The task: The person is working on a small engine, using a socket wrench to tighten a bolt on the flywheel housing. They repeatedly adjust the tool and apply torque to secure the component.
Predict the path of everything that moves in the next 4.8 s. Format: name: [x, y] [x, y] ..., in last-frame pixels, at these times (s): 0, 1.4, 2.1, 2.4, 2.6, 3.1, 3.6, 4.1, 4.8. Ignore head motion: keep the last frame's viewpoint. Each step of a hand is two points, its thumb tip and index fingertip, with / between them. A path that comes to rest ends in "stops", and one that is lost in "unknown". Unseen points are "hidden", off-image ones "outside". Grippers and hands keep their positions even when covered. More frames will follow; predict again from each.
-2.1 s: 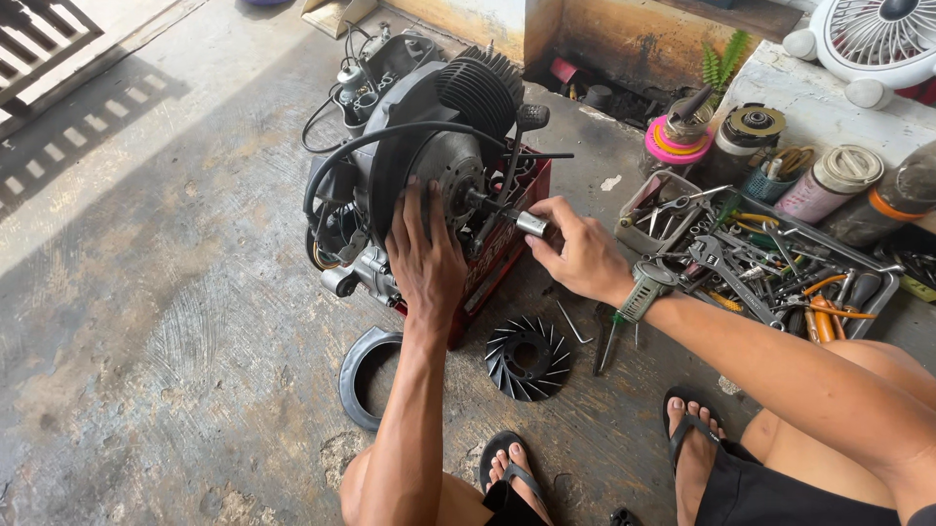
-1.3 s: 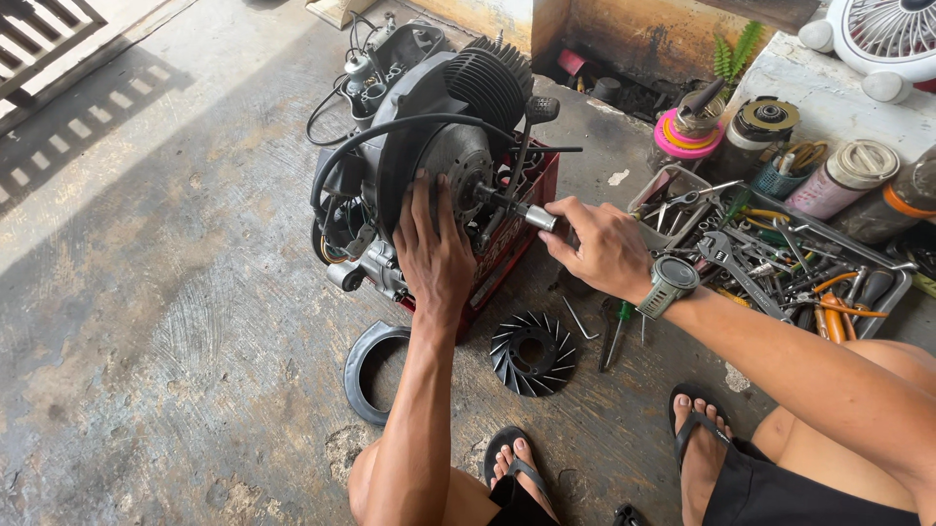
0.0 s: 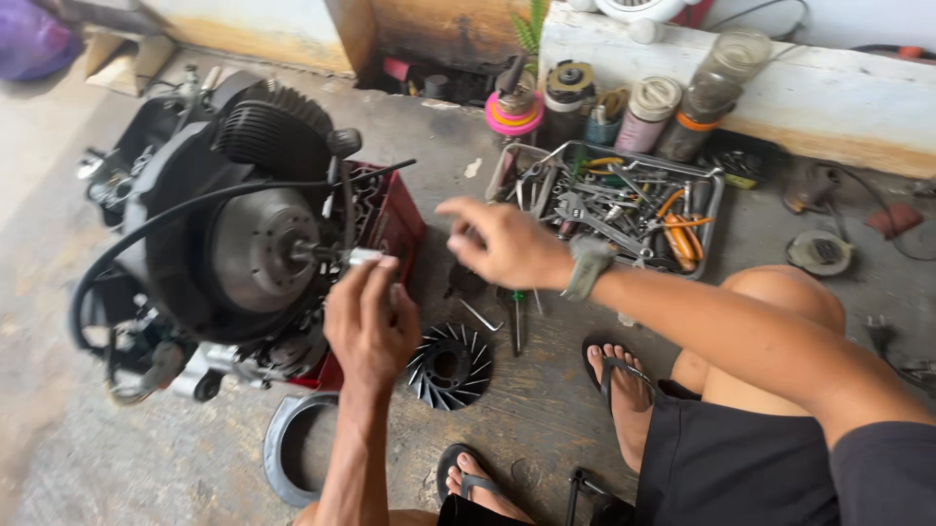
sliding T-bar wrench handle: hidden hidden hidden hidden hidden [652, 163] [640, 154] [659, 130] [461, 197]
steel adjustable wrench: [600, 225] [600, 225] [600, 225] [616, 230] [615, 238] [612, 237] [612, 221] [601, 222] [601, 222]
left hand: [399, 287]/[392, 258] [548, 227]/[542, 206] [552, 223]/[551, 199] [609, 209]/[601, 196] [625, 208]/[618, 198] [627, 210]/[624, 207] [619, 207]/[614, 202] [618, 177]/[606, 162] [447, 254]/[459, 242]
right hand: [452, 246]/[432, 213] [664, 115]/[654, 122] [658, 140]/[645, 145] [658, 157]/[663, 157] [660, 176]/[675, 174] [653, 171]/[672, 180] [650, 166]/[664, 154] [667, 89]/[673, 68] [464, 155]/[447, 148]

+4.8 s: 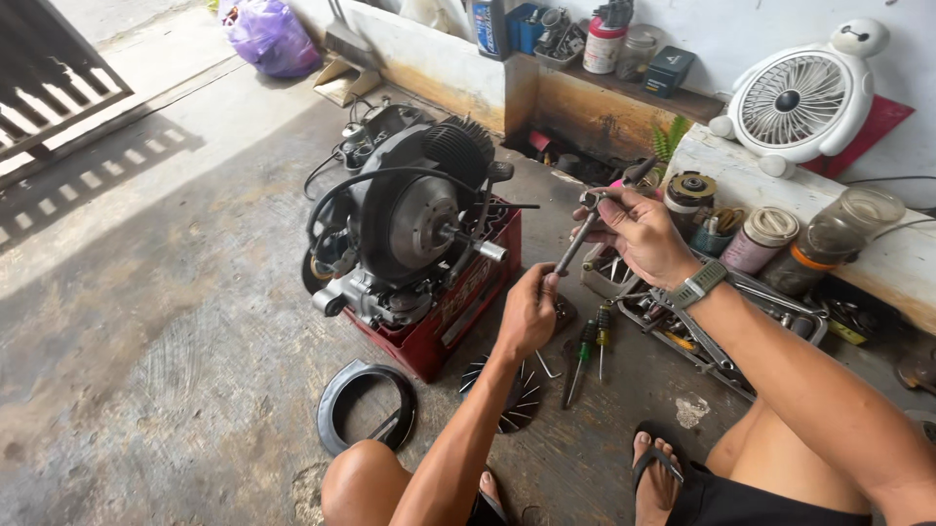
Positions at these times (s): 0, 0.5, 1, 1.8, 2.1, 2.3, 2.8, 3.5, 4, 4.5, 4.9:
sliding T-bar wrench handle: [582, 234] [563, 238] [523, 278] [519, 262] [521, 262] [516, 260] stops
left hand: [552, 275]/[565, 270] [540, 278]/[546, 270] [516, 292]/[522, 288] [487, 238]/[492, 250] [494, 241]/[495, 251] [495, 239]/[496, 250] [488, 237]/[490, 250] [515, 299]/[515, 288] [510, 286]/[508, 282] [486, 297]/[488, 279] [425, 268]/[433, 207]
right hand: [598, 201]/[587, 194] [559, 231]/[555, 227] [522, 267]/[520, 262] [514, 271]/[512, 251] [518, 269]/[509, 250] [513, 268]/[510, 248] [506, 266]/[503, 246] [508, 265]/[509, 250] [507, 268]/[528, 236] [516, 264]/[497, 253] [515, 269]/[502, 249]

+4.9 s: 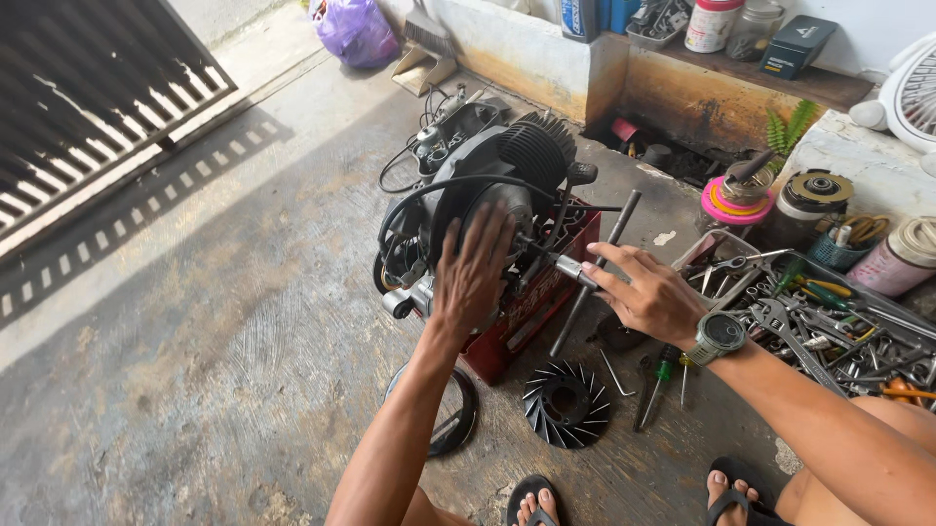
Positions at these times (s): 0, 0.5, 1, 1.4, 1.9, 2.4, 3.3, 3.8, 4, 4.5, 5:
left hand: [498, 280]/[511, 219] [508, 264]/[513, 204] [507, 268]/[511, 208] [512, 266]/[512, 217] [514, 269]/[524, 229] [509, 256]/[521, 230] [502, 257]/[511, 233] [500, 258]/[511, 233] [498, 259]/[512, 233] stops
right hand: [597, 290]/[584, 267] [588, 285]/[591, 258] [588, 286]/[596, 232] [597, 282]/[628, 223] [596, 299]/[596, 250] [596, 297]/[594, 255] [587, 281]/[625, 225] [616, 294]/[593, 241] [597, 288]/[598, 232] [590, 289]/[610, 248] [594, 294]/[595, 245]

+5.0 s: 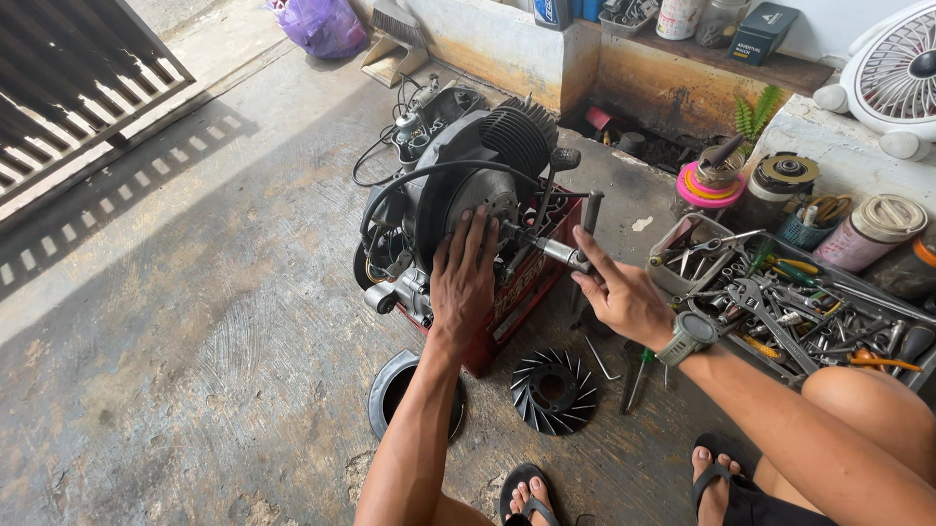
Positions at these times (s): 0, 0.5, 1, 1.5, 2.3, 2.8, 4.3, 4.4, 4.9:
sliding T-bar wrench handle: [584, 259] [576, 269] [586, 250] [580, 246] [585, 247] [573, 264] [572, 266] stops
right hand: [581, 282]/[580, 232] [599, 254]/[599, 220] [553, 328]/[577, 294] [558, 244]/[562, 226] [573, 320]/[583, 291] [549, 293]/[541, 274] [529, 339]/[526, 301] [529, 324]/[526, 287] [602, 215]/[614, 193]

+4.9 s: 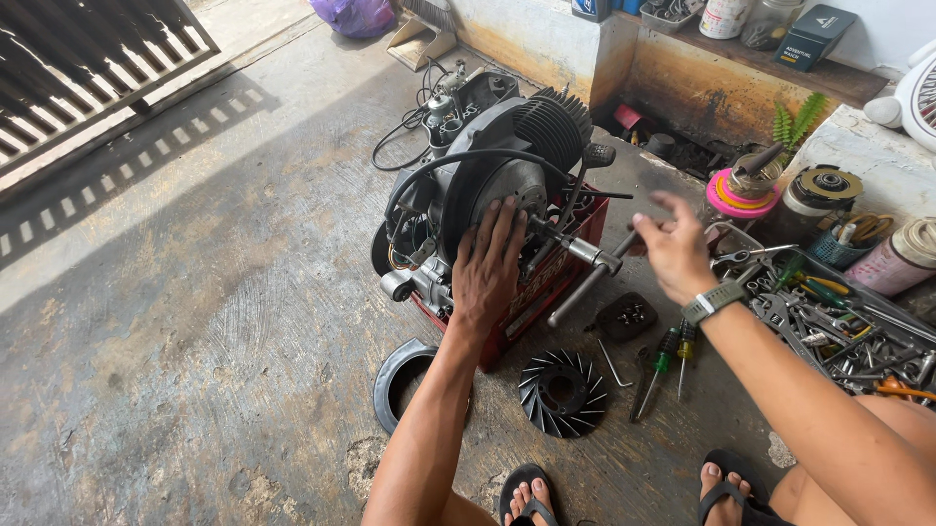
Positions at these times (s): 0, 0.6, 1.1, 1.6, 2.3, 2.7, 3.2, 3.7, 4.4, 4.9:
sliding T-bar wrench handle: [598, 273] [612, 253] [613, 255] [598, 274] [612, 256] [607, 266] [613, 254] stops
right hand: [637, 215]/[651, 193] [567, 344]/[596, 304] [610, 206]/[618, 195] [636, 224]/[630, 226] [605, 308]/[611, 253] [598, 284]/[598, 242] [613, 283]/[619, 233] [596, 270]/[607, 238] [613, 274]/[627, 217] [598, 272]/[624, 228]

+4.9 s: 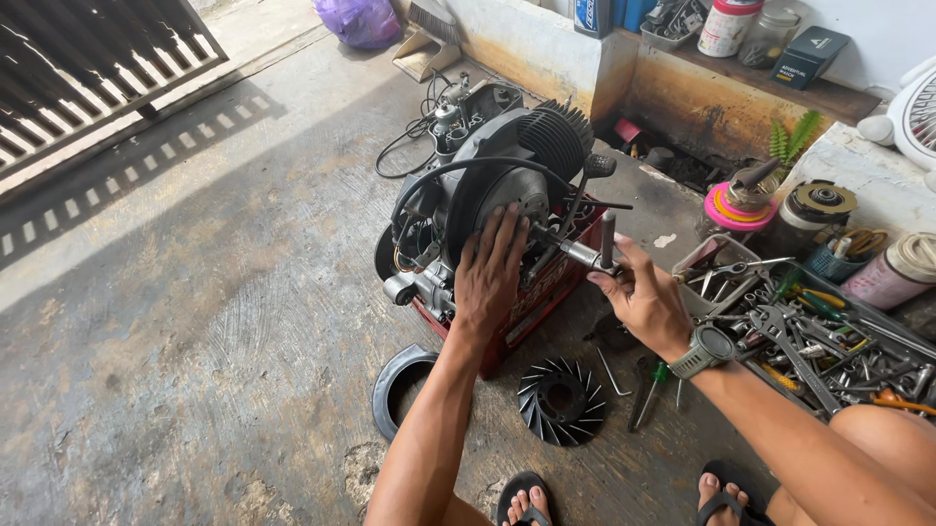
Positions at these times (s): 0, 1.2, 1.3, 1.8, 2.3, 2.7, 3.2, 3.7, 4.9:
sliding T-bar wrench handle: [607, 260] [596, 279] [594, 280] [612, 255] [611, 257] [610, 262] [608, 262] stops
right hand: [596, 279]/[622, 236] [595, 287]/[608, 248] [593, 286]/[606, 251] [590, 260]/[606, 236] [601, 289]/[606, 230] [593, 258]/[601, 307] [620, 298]/[633, 236] [603, 291]/[601, 245] [598, 263]/[632, 229]

